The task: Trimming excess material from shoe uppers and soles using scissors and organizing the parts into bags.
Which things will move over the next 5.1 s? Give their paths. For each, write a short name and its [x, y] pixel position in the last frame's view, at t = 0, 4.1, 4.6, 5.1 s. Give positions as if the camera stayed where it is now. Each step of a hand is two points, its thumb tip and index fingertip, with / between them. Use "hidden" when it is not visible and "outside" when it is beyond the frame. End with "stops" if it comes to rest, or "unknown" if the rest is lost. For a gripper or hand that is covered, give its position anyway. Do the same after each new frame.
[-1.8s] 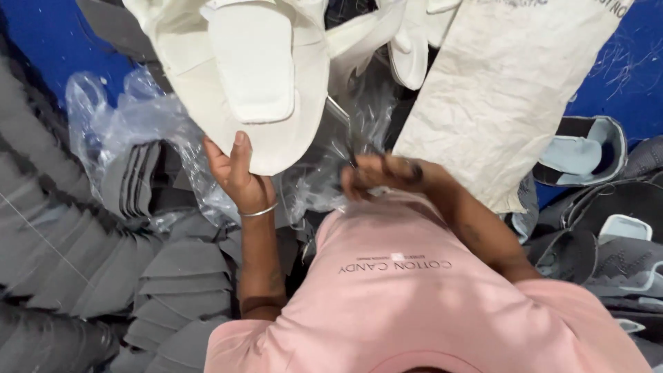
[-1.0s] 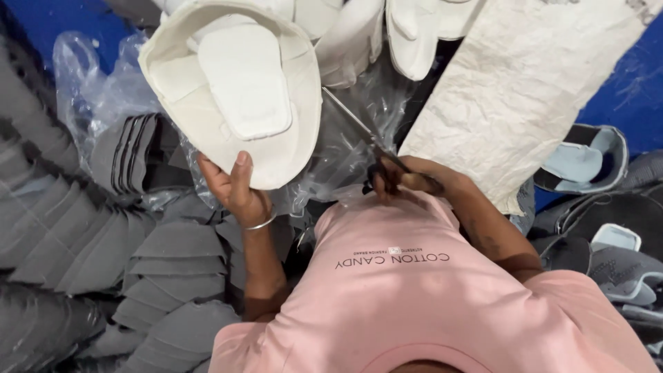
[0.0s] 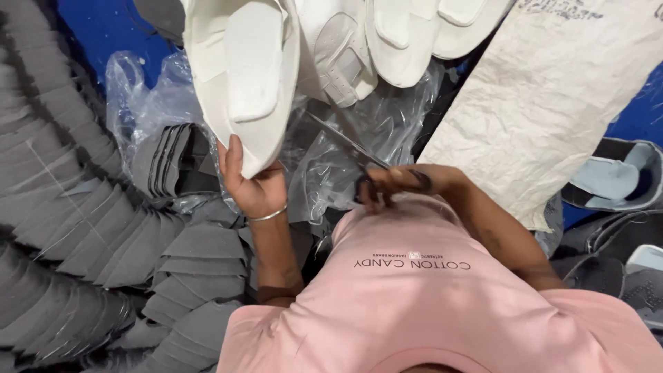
large metal scissors: [359, 155] [380, 38] [386, 47] [378, 55]
right hand: [375, 163]/[371, 195] [365, 88]/[379, 98] [373, 89]/[383, 96] [370, 97]/[380, 103]

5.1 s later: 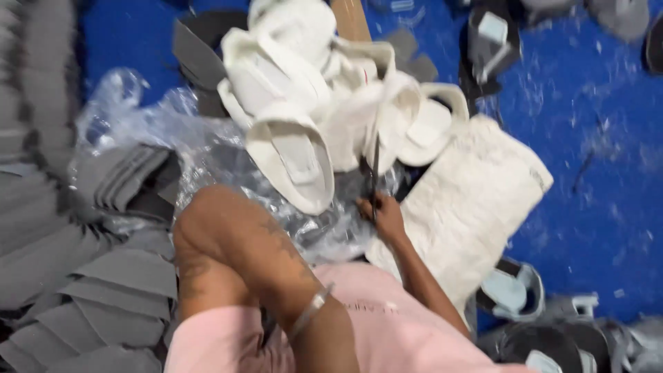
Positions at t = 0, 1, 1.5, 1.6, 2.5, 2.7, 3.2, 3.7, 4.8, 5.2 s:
large metal scissors: [375, 181] [476, 215] [364, 215] [356, 199] [427, 159] [443, 161] [442, 182] [388, 233] [469, 188] [451, 179]
white shoe upper with red heel tab: [394, 119] [416, 163] [355, 104] [352, 110] [350, 173] [377, 173] [391, 163] [391, 158] [398, 194] [390, 204]
right hand: [361, 205]/[365, 213] [444, 229]/[437, 232] [381, 240]/[352, 256] [369, 221]/[342, 235] [407, 196]/[381, 172] [399, 191]/[387, 164] [391, 199]/[396, 173] [402, 264]/[381, 272] [437, 208]/[427, 182] [427, 202]/[409, 177]

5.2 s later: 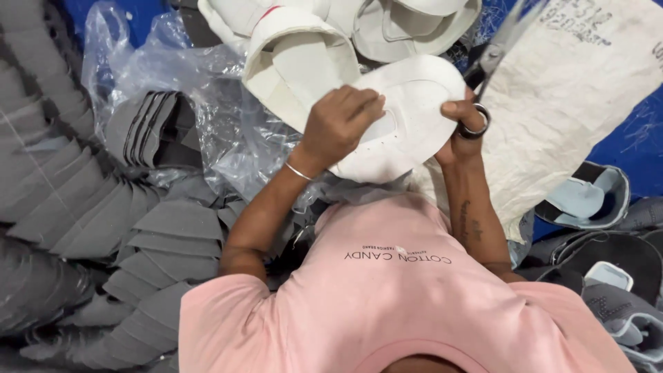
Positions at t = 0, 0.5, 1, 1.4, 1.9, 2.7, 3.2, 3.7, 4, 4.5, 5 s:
large metal scissors: [487, 60] [488, 75] [417, 142] [467, 88] [466, 57] [416, 63] [349, 156] [481, 78] [585, 97] [524, 86] [486, 97]
white shoe upper with red heel tab: [399, 116] [386, 113] [396, 115] [389, 116] [383, 86] [291, 93] [233, 94] [359, 86] [375, 69] [402, 114] [410, 109]
white woven sack marked LOT NO: [554, 98] [554, 98] [554, 98] [554, 98] [548, 107] [487, 107] [538, 161] stops
left hand: [380, 116]/[382, 102] [370, 96]/[362, 95] [374, 99]/[366, 102] [379, 108]/[361, 62] [327, 106]/[336, 76] [229, 81]/[218, 70] [213, 109]/[182, 94] [301, 118]/[290, 90] [354, 123]/[347, 91] [312, 90]/[329, 82] [377, 102]/[384, 89]
right hand: [447, 108]/[421, 70] [459, 127]/[442, 141] [429, 170]/[430, 190] [436, 124]/[447, 142] [453, 97]/[487, 85] [407, 94]/[421, 98] [356, 172]/[351, 178] [440, 108]/[430, 113] [508, 104]/[510, 83] [488, 108]/[484, 88] [491, 81]/[507, 83]

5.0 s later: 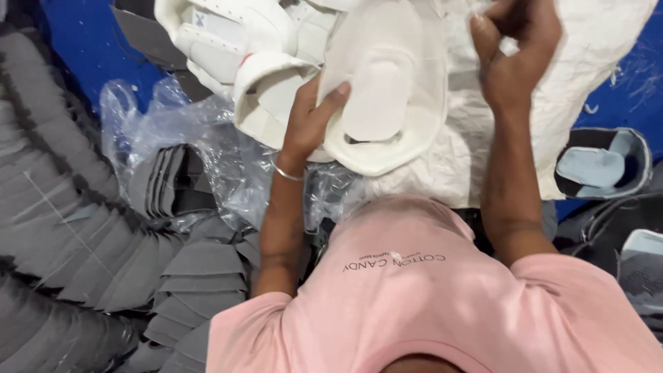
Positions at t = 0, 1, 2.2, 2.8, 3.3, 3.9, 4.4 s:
large metal scissors: [462, 55] [411, 90] [443, 86] [454, 87] [446, 89] [442, 92] [523, 32]
white shoe upper with red heel tab: [383, 88] [365, 85] [356, 93] [352, 93] [354, 92] [359, 93] [386, 87]
left hand: [346, 89]/[354, 74] [306, 80]/[328, 67] [297, 76]/[314, 62] [294, 75]/[312, 64] [296, 76]/[316, 65] [302, 79]/[316, 62] [337, 110]/[364, 107]
right hand: [462, 37]/[481, 34] [448, 110]/[457, 102] [488, 88]/[510, 104] [487, 87]/[516, 103] [480, 89]/[508, 101] [466, 98]/[488, 108] [459, 88]/[452, 77]

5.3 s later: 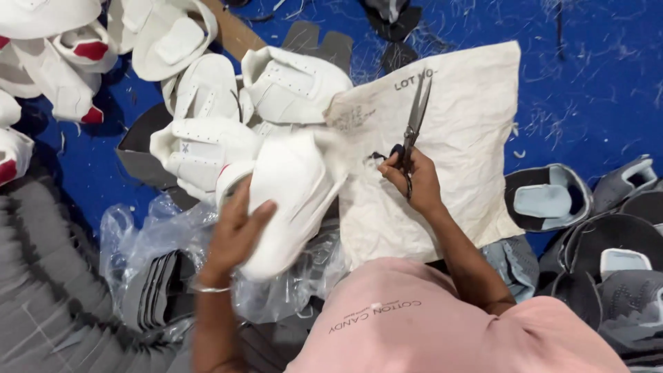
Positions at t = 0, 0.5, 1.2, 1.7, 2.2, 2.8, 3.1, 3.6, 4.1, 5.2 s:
large metal scissors: [410, 137] [422, 131] [408, 138] [396, 133] [447, 113] [400, 129] [439, 135] [402, 164] [401, 167] [411, 182]
white shoe upper with red heel tab: [234, 184] [234, 184] [234, 184] [242, 236] [364, 158] [313, 172] [275, 179] [274, 181] [301, 179] [268, 151]
white shoe upper with red heel tab: [292, 197] [229, 281] hidden hidden hidden hidden hidden hidden hidden hidden
left hand: [274, 203]/[265, 169] [270, 258]/[266, 249] [251, 118]/[228, 88] [223, 191]/[208, 176] [333, 200]/[333, 174] [288, 191]/[302, 178] [263, 180]/[277, 159] [264, 178]/[280, 155] [274, 175]/[298, 164] [258, 181]/[249, 156]
right hand: [382, 168]/[390, 166] [390, 159]/[394, 160] [383, 169]/[386, 171] [372, 168]/[377, 168] [402, 152]/[395, 139] [372, 171]/[364, 160] [404, 158]/[416, 155] [427, 163]/[449, 166] [426, 162]/[449, 161] [403, 189]/[417, 196]

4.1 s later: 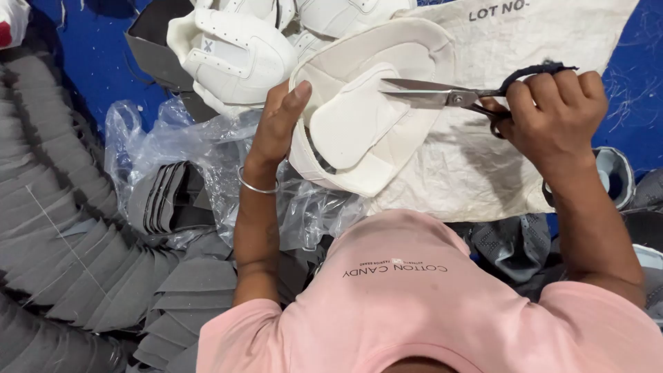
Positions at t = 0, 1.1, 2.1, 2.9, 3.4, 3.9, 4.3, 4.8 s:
large metal scissors: [459, 97] [465, 118] [434, 119] [412, 109] [468, 90] [481, 43] [484, 63] [478, 78]
white shoe upper with red heel tab: [365, 109] [325, 64] [319, 68] [320, 79] [336, 92] [368, 98] [384, 79] [379, 91]
left hand: [305, 86]/[333, 75] [282, 92]/[273, 55] [271, 120]/[271, 94] [273, 127]/[281, 109] [270, 124]/[285, 100] [327, 132]/[354, 120] [391, 112]/[386, 77] [388, 101]/[384, 97]
right hand: [494, 95]/[526, 99] [452, 126]/[467, 136] [427, 135]/[445, 140] [422, 122]/[445, 126] [437, 114]/[459, 123] [486, 88]/[444, 74] [440, 111]/[431, 88] [446, 116]/[456, 120]

